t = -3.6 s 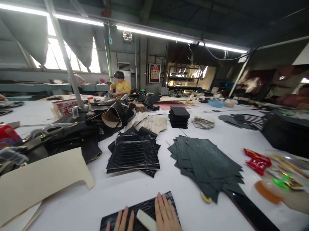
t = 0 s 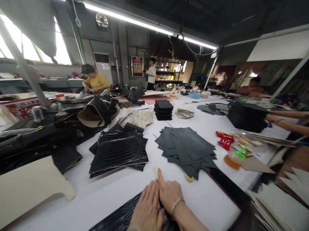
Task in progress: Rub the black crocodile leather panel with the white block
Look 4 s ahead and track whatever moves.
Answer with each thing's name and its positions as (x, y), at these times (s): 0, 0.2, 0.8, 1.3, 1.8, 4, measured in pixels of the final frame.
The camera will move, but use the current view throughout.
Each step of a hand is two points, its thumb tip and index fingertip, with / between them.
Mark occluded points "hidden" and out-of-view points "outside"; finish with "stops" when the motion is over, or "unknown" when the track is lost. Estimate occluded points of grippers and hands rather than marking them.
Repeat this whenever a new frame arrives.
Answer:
black crocodile leather panel: (129, 218) (129, 223) outside (129, 230) (137, 226) hidden
white block: (156, 174) (164, 190) (159, 195) (154, 200) (158, 187) (175, 174)
left hand: (165, 210)/(161, 187) (164, 210)/(163, 187) (128, 206)/(127, 209) (145, 221)/(141, 196) (142, 218)/(139, 197) unknown
right hand: (166, 188)/(160, 172) (178, 214)/(168, 191) unknown

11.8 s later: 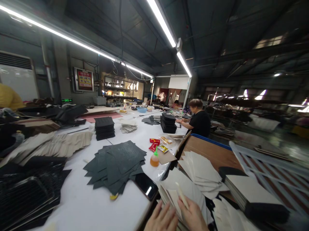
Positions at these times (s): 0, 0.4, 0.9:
white block: (182, 196) (191, 188) (239, 155)
cream backing sheet: (183, 191) (181, 198) (191, 169)
left hand: (181, 223)/(179, 214) (181, 218)/(176, 211) (180, 216)/(178, 209)
right hand: (179, 198)/(178, 204) (186, 191)/(185, 195) (215, 157)/(213, 155)

